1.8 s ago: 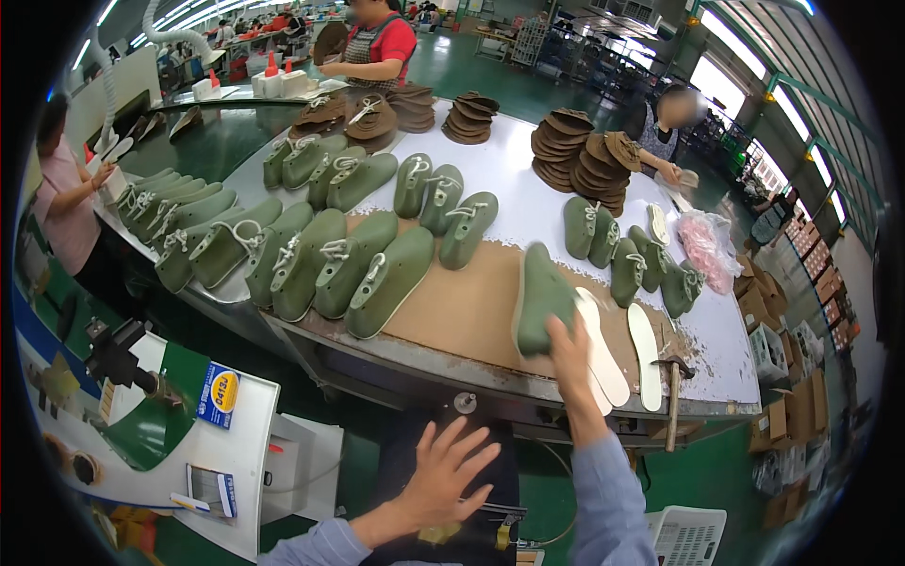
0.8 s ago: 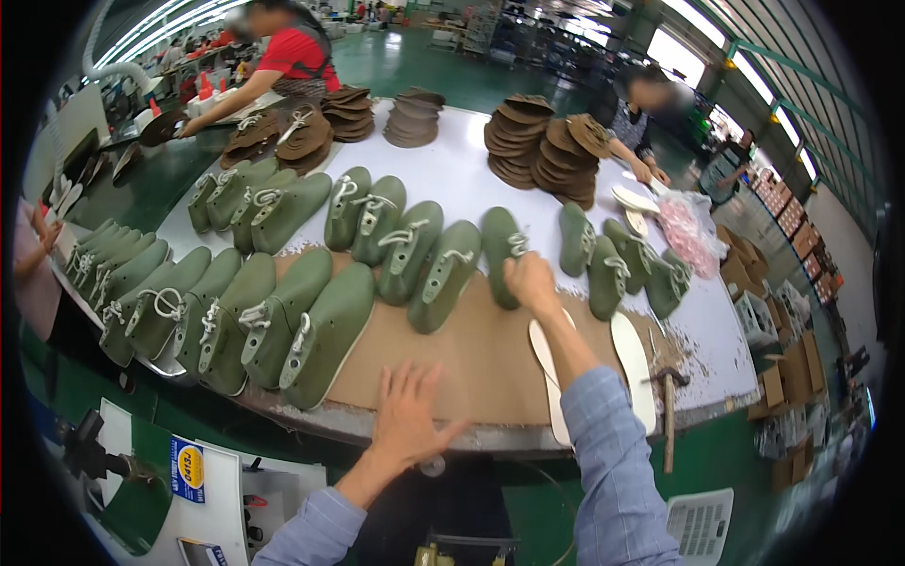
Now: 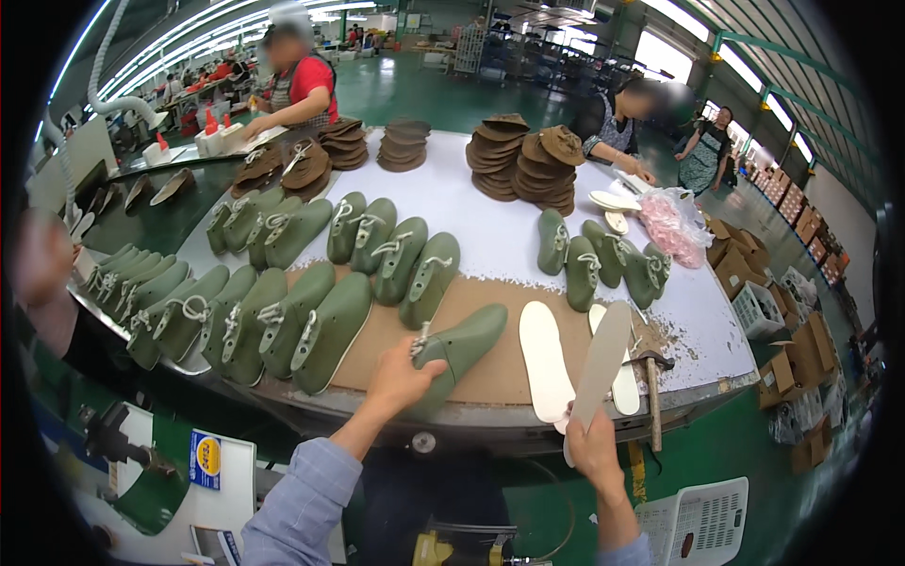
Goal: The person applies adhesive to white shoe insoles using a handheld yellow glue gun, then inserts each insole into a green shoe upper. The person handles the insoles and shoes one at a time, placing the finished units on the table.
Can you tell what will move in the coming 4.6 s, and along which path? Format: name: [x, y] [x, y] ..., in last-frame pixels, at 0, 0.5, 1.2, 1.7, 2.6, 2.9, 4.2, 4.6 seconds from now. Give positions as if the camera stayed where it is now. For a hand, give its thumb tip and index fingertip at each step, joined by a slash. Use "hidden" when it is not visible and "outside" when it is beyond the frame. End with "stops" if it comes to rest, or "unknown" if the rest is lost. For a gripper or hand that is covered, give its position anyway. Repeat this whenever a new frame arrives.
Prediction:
green shoe last: [452, 354] [347, 463] [403, 487] hidden hidden hidden hidden hidden
white insole: [600, 371] [370, 495] [411, 504] [431, 498] [437, 501] [431, 501] stops
yellow and black tool gun: [455, 548] [455, 548] [455, 548] [446, 559] [516, 537] [493, 531] stops
left hand: [437, 363]/[419, 339] [362, 528]/[327, 505] [466, 521]/[457, 477] [462, 511]/[458, 475] [467, 518]/[469, 481] [468, 517]/[470, 481] [463, 512]/[459, 476] [467, 515]/[466, 480]
right hand: [573, 416]/[575, 407] [425, 514]/[408, 482] [458, 515]/[447, 498] outside/[464, 550] [513, 561]/[520, 530] [485, 555]/[504, 526] stops

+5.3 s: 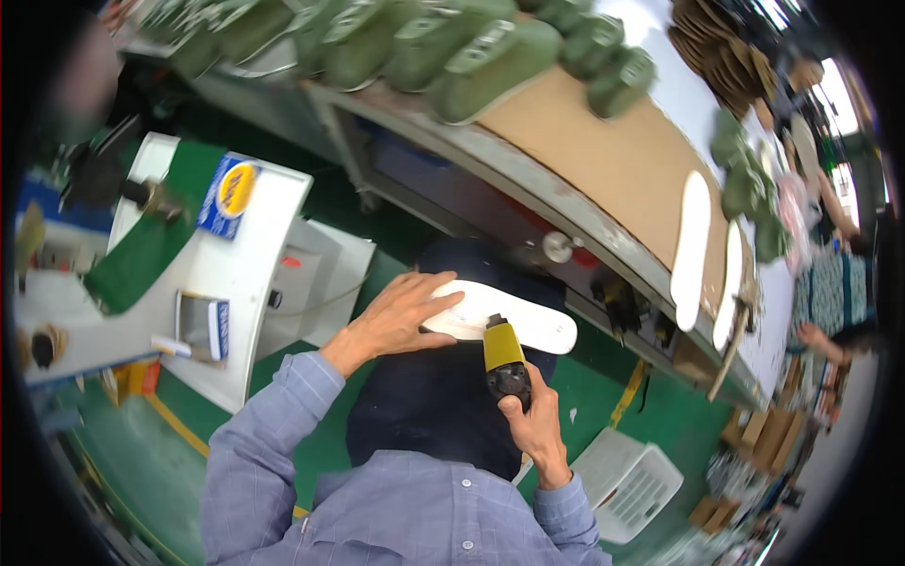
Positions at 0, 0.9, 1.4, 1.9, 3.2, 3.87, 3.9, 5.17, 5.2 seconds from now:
green shoe last: hidden hidden hidden [524, 370] [647, 119] stops
green shoe last: [727, 139] [727, 139] [727, 139] [727, 139] [727, 139] [711, 131] [713, 134] [428, 294] [429, 292]
white insole: [499, 317] [485, 320] [486, 319] [520, 391] hidden hidden hidden hidden hidden
white insole: [730, 283] [730, 283] [730, 283] [730, 283] [733, 275] [758, 298] [758, 299] [456, 335] [460, 332]
yellow and black tool gun: [505, 361] [472, 355] [487, 403] [475, 406] stops
left hand: [445, 340]/[463, 293] [441, 343]/[440, 274] [438, 344]/[443, 275] [456, 391]/[510, 338] [694, 155]/[711, 120] [702, 125]/[690, 123] [705, 127]/[693, 128] [486, 376]/[508, 313] [486, 373]/[509, 312]
right hand: [490, 397]/[513, 359] [459, 399]/[481, 355] [480, 441]/[496, 391] [595, 391]/[537, 386] [719, 308]/[722, 311] [731, 339]/[735, 333] [732, 340]/[738, 334] [508, 352]/[516, 322] [512, 352]/[528, 319]

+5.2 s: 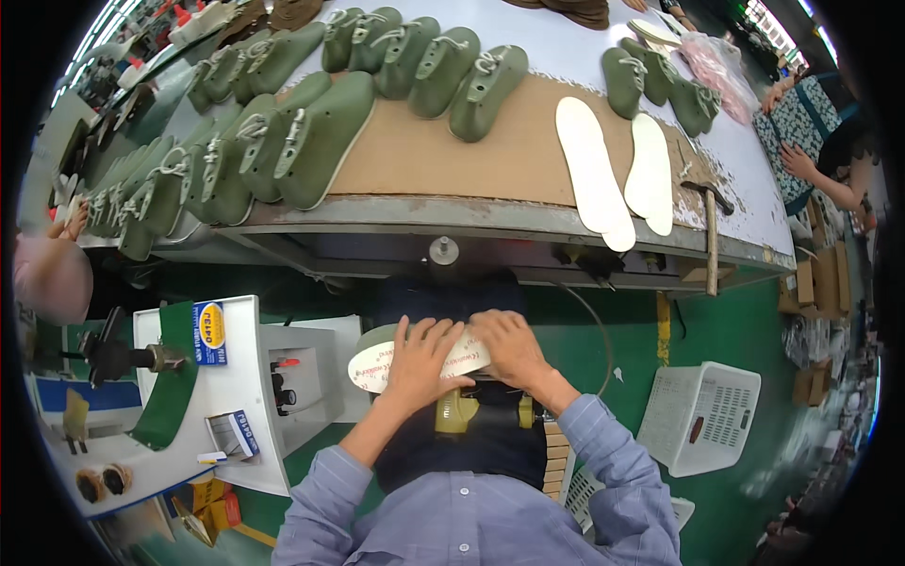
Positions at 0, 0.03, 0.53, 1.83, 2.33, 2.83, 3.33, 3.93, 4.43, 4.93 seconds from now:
green shoe last: [379, 338] [380, 336] hidden hidden hidden hidden hidden [581, 247] [526, 117] [526, 117]
white insole: [419, 361] [422, 357] [441, 346] [440, 347] [437, 346] [438, 347] [447, 349] hidden hidden hidden
white insole: [588, 167] [588, 167] [588, 167] [588, 167] [588, 167] [588, 167] [588, 167] [588, 167] [587, 152] [608, 138]
yellow and black tool gun: [478, 412] [478, 412] [478, 412] [488, 385] [434, 389] [416, 394] [445, 429] [474, 414] stops
left hand: [468, 384]/[455, 322] [469, 381]/[457, 321] [476, 371]/[476, 320] [479, 360]/[474, 326] [396, 378]/[383, 353] [397, 374]/[382, 351] [419, 375]/[410, 317] [479, 349]/[466, 295] [465, 372]/[457, 324] [510, 335]/[505, 274]
right hand: [480, 355]/[469, 326] [485, 353]/[478, 319] [503, 388]/[515, 354] [486, 420]/[504, 377] [435, 424]/[448, 377] [417, 430]/[432, 381] [448, 463]/[460, 406] [639, 301]/[611, 264] [582, 196]/[606, 170] [623, 180]/[638, 154]

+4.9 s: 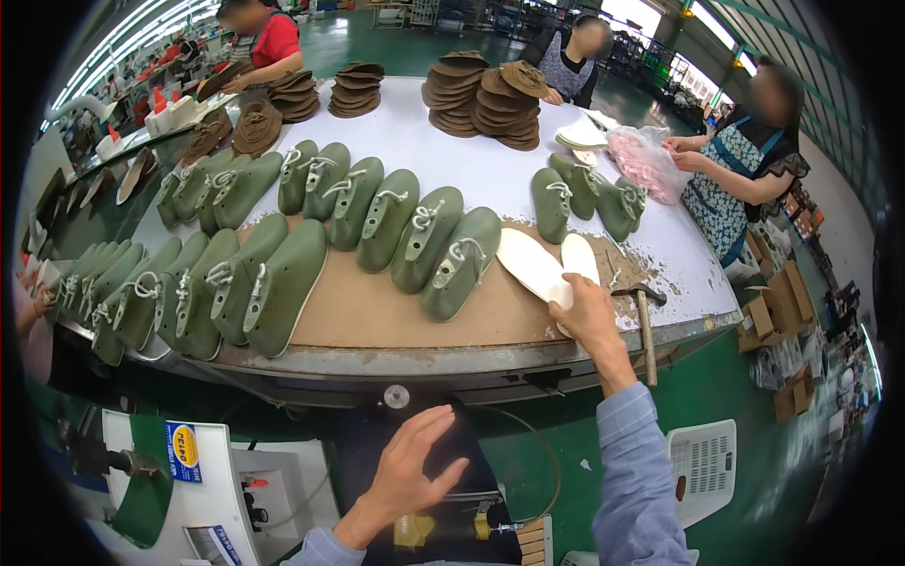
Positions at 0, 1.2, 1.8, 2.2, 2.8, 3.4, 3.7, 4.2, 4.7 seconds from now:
green shoe last: [550, 204] [555, 198] [334, 462] [399, 462] [470, 455] hidden hidden hidden hidden
white insole: [537, 269] [316, 428] [324, 412] [370, 440] [400, 465] [405, 465] [404, 463] [404, 468] [404, 460]
yellow and black tool gun: [440, 528] [440, 528] [440, 528] [440, 528] [440, 528] [433, 527] [436, 525] [468, 490] [407, 499]
left hand: [462, 462]/[450, 417] [326, 456]/[311, 432] [280, 470]/[343, 429] [365, 506]/[279, 448] [435, 474]/[429, 434] [436, 475]/[431, 433] [438, 474]/[433, 434] [448, 477]/[442, 439] [371, 499]/[357, 459]
right hand: [555, 304]/[566, 276] [570, 199]/[560, 205] [417, 479]/[407, 446] [442, 468]/[440, 422] [451, 475]/[454, 435] [435, 530]/[438, 500] [441, 548]/[447, 511] [470, 518]/[481, 483] [415, 524]/[418, 490]

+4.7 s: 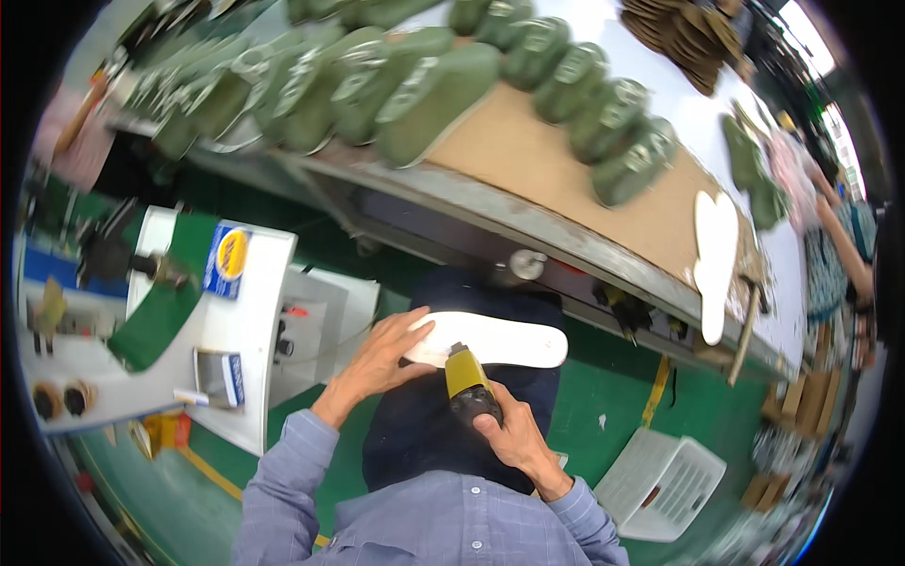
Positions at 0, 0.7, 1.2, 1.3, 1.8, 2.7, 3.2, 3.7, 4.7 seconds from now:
green shoe last: hidden hidden [553, 395] [579, 407] [671, 203] stops
white insole: [485, 341] [477, 344] [529, 413] [567, 434] hidden hidden hidden hidden hidden
white insole: [720, 269] [720, 269] [720, 269] [720, 269] [722, 255] [640, 173] [471, 154] [482, 164] [482, 164]
white insole: [704, 233] [704, 233] [704, 233] [704, 233] [704, 233] [704, 233] [705, 239] [669, 222] [574, 194]
yellow and black tool gun: [470, 386] [479, 411] [494, 429] stops
left hand: [425, 370]/[435, 320] [434, 375]/[423, 307] [471, 411]/[510, 360] [513, 402]/[563, 369] [557, 379]/[585, 331] [656, 244]/[648, 202] [452, 169]/[429, 110] [644, 270]/[627, 226] [579, 216]/[565, 182]
right hand: [468, 419]/[483, 380] [466, 450]/[488, 403] [602, 414]/[544, 408] [637, 441]/[587, 403] [694, 277]/[720, 266] [707, 267]/[733, 259] [690, 260]/[721, 257] [686, 301]/[676, 294] [753, 183]/[742, 184]

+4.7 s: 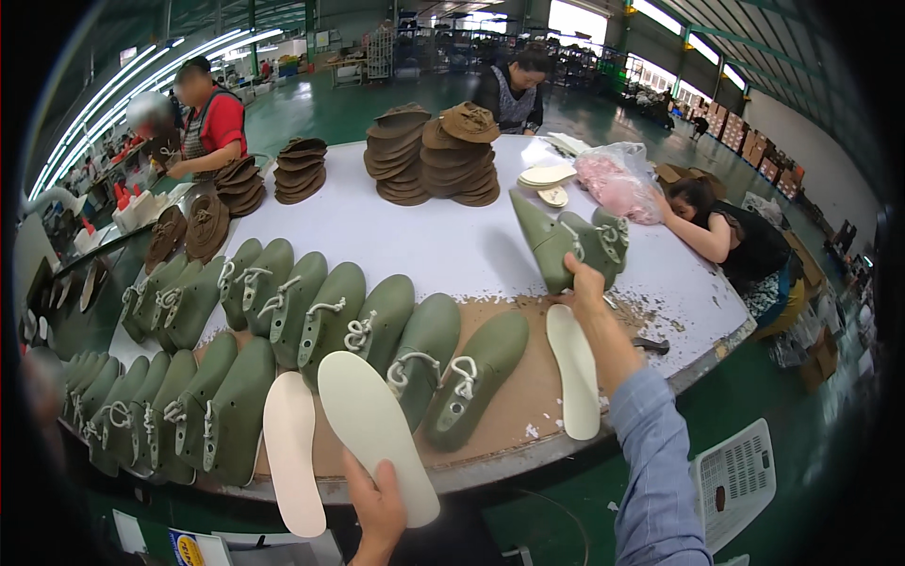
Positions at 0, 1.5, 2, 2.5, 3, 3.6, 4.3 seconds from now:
green shoe last: [546, 243] [464, 559] [475, 555] hidden hidden hidden hidden
white insole: [376, 436] outside outside stops
left hand: [381, 462]/[359, 436] outside/[421, 543] outside/[429, 544] outside/[423, 541] outside/[429, 544] outside/[417, 551] outside
right hand: [568, 253]/[561, 259] outside/[448, 533] outside/[453, 535] outside outside outside outside

